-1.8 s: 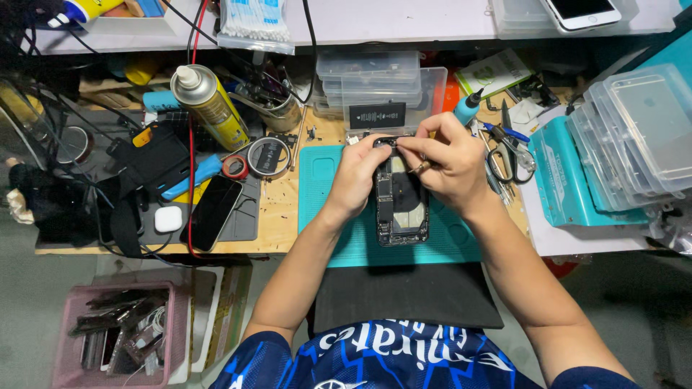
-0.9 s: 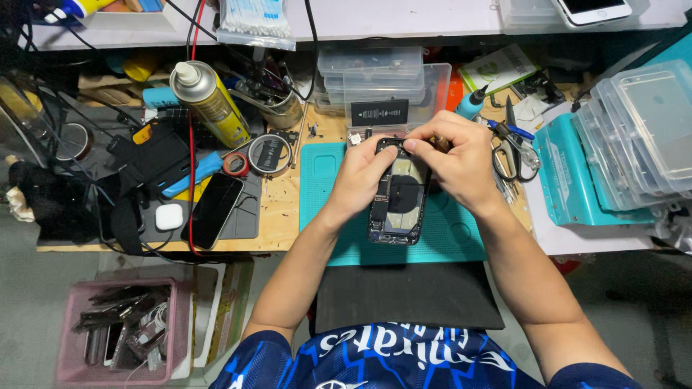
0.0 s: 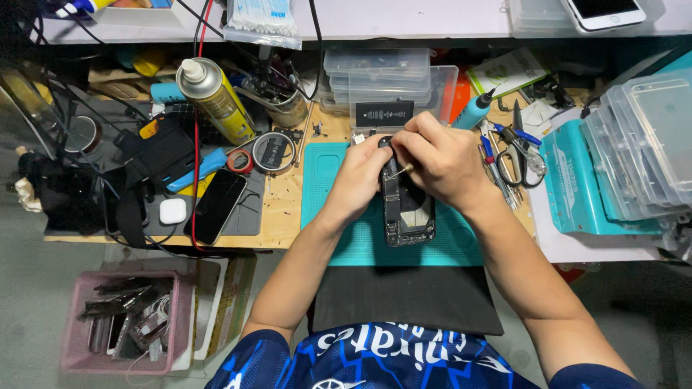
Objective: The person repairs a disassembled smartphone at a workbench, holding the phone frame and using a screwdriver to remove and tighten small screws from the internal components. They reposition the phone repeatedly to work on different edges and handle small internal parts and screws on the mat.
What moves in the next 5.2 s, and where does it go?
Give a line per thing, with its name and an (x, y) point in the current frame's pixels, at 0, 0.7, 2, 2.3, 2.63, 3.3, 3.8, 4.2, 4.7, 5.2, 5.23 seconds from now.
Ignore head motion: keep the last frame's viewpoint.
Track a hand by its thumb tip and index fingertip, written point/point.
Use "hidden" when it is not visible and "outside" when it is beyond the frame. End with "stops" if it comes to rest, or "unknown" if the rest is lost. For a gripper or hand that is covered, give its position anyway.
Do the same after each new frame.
opened smartphone frame: (407, 192) (404, 192) (398, 187) (405, 191) (412, 185) (427, 180) (429, 182) stops
small brass screwdriver: (407, 169) (430, 141) (424, 147) (435, 156) (480, 137) (468, 145) (467, 152) (464, 151) (457, 156) stops
left hand: (391, 150)/(402, 150) (393, 152)/(409, 149) (394, 140)/(403, 139) (406, 146)/(416, 145) (395, 136)/(410, 129) (395, 147)/(398, 132) (389, 146)/(394, 139) (385, 143)/(391, 134) (381, 148)/(382, 144) stops
right hand: (399, 148)/(401, 142) (401, 141)/(407, 132) (412, 145)/(408, 134) (423, 145)/(421, 135) (444, 137)/(441, 135) (435, 141)/(431, 145) (435, 147)/(429, 149) (433, 143)/(431, 147) (427, 148)/(431, 149) stops

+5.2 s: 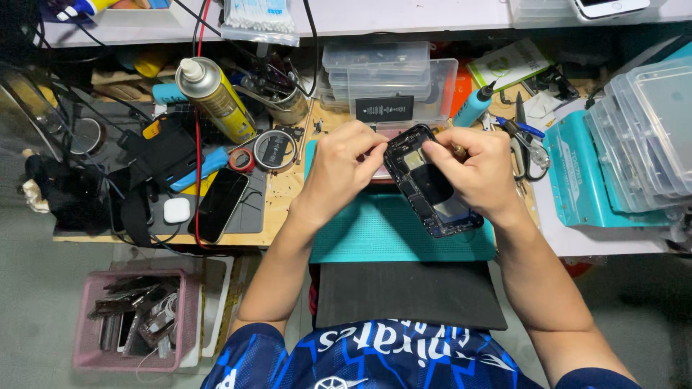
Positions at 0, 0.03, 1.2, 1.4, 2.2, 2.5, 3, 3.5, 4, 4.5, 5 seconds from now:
opened smartphone frame: (431, 180) (431, 180) (428, 186) (427, 187) (426, 186) (428, 186) (429, 185) (425, 182) (402, 157) (408, 170) (410, 179)
small brass screwdriver: (458, 151) (458, 151) (459, 153) (456, 155) (452, 154) (453, 152) (456, 147) (452, 148) (463, 130) (488, 129) (492, 131)
left hand: (384, 147)/(384, 144) (384, 147)/(384, 143) (410, 132)/(411, 124) (407, 136)/(409, 125) (406, 134)/(404, 129) (413, 132)/(407, 128) (412, 130)/(411, 123) (408, 127)/(407, 119) (405, 134)/(402, 110) (412, 144)/(405, 114) (413, 153)/(404, 123)
right hand: (428, 144)/(431, 145) (428, 144)/(432, 145) (429, 148)/(433, 154) (425, 149)/(431, 156) (422, 150)/(429, 157) (425, 147)/(432, 154) (427, 143)/(431, 156) (424, 142)/(427, 149) (426, 127)/(428, 111) (444, 128)/(442, 111) (449, 133)/(443, 120)

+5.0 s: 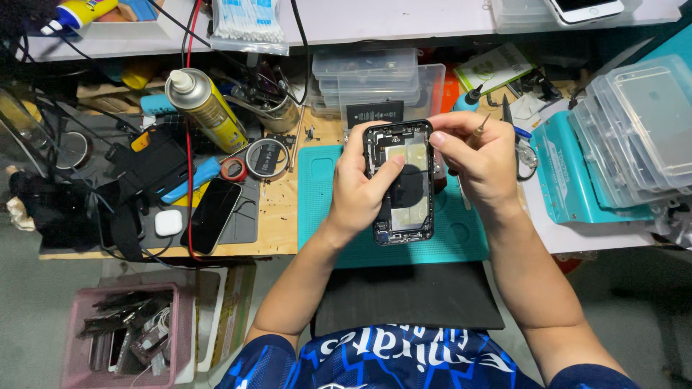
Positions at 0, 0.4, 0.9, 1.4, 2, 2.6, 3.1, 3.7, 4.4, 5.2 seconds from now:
small brass screwdriver: (477, 133) (460, 128) (458, 125) (459, 131) (456, 128) (456, 128) (448, 129) stops
left hand: (402, 157)/(391, 128) (399, 157)/(389, 127) (400, 154)/(390, 127) (397, 155)/(387, 128) (398, 155)/(386, 129) (397, 154)/(385, 127) (400, 141)/(396, 130) stops
right hand: (436, 137)/(430, 124) (425, 128)/(423, 127) (426, 124)/(422, 125) (420, 126)/(415, 123) (420, 125)/(415, 124) (417, 124)/(413, 119) (412, 132)/(412, 129) (412, 133)/(411, 127) stops

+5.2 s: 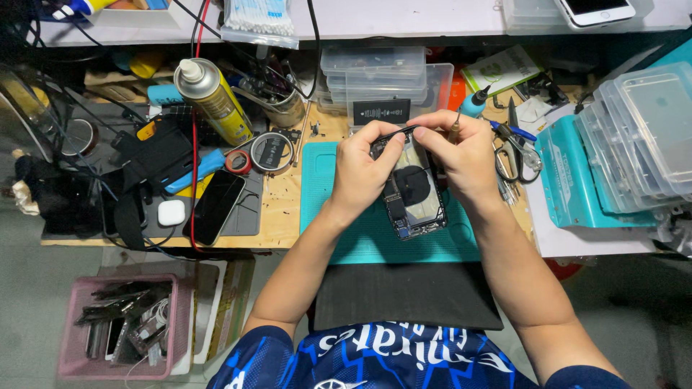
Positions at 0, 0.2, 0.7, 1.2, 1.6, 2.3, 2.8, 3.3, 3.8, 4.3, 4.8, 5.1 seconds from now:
opened smartphone frame: (410, 183) (409, 184) (404, 186) (400, 187) (406, 185) (406, 179) (406, 179) (406, 181) (405, 181) (402, 181) (398, 190) (394, 192)
small brass screwdriver: (454, 130) (453, 130) (448, 134) (446, 137) (446, 132) (446, 130) (449, 131) (445, 131) (444, 131) (442, 133) (443, 144) (434, 150)
right hand: (418, 131)/(413, 124) (418, 132)/(413, 127) (413, 135)/(410, 129) (414, 136)/(406, 126) (416, 136)/(415, 133) (413, 135)/(413, 130) (418, 138)/(413, 131) (414, 136)/(412, 131) (414, 138)/(413, 134) (413, 136)/(413, 132) (419, 142)/(419, 140) (417, 145)/(417, 134)

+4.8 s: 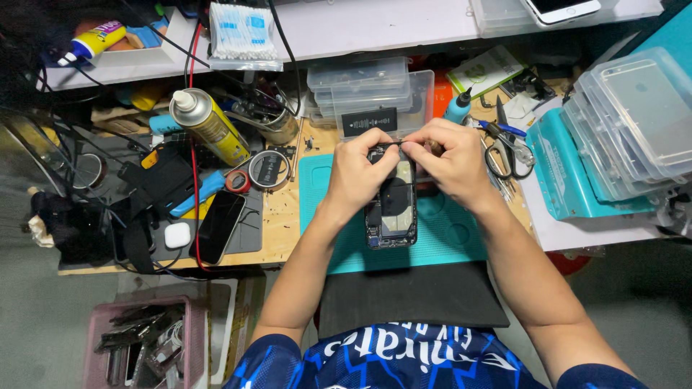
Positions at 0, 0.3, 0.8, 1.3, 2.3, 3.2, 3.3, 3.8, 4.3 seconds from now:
opened smartphone frame: (393, 196) (388, 198) (375, 206) (373, 205) (404, 173) (396, 175) stops
small brass screwdriver: (432, 147) (424, 153) (417, 166) (416, 164) (426, 153) (419, 155) stops
left hand: (395, 149)/(393, 146) (393, 152)/(390, 151) (390, 161)/(385, 157) (387, 159)/(383, 155) (383, 132)/(379, 124) (377, 127)/(375, 126) stops
right hand: (408, 147)/(409, 145) (406, 150)/(406, 140) (404, 165)/(405, 155) (403, 163)/(403, 153) (407, 150)/(411, 146) (401, 152)/(404, 150) stops

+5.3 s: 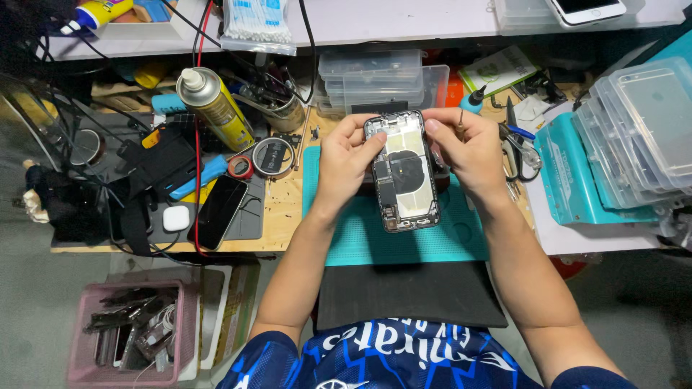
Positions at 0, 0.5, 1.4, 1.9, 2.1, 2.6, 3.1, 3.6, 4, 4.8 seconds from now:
opened smartphone frame: (402, 172) (414, 173) (403, 181) (413, 167) (412, 167) (408, 168) (407, 170) (398, 173) (342, 151) (326, 159)
small brass screwdriver: (461, 128) (471, 132) (443, 145) (460, 139) (458, 142) (450, 140) (452, 132) (454, 125) (456, 121) (443, 135)
left hand: (382, 136)/(381, 120) (387, 138)/(396, 132) (389, 137)/(391, 152) (394, 154)/(405, 148) (392, 152)/(402, 148) (393, 155)/(399, 149) (393, 154)/(397, 150) (388, 152)/(394, 149) (325, 135)/(332, 136) (321, 156)/(318, 140)
right hand: (430, 124)/(422, 117) (439, 125)/(434, 117) (410, 142)/(412, 140) (431, 127)/(429, 130) (428, 128)/(428, 131) (402, 143)/(415, 129) (405, 131)/(417, 136) (407, 130)/(407, 129) (443, 130)/(437, 117) (433, 135)/(435, 134)

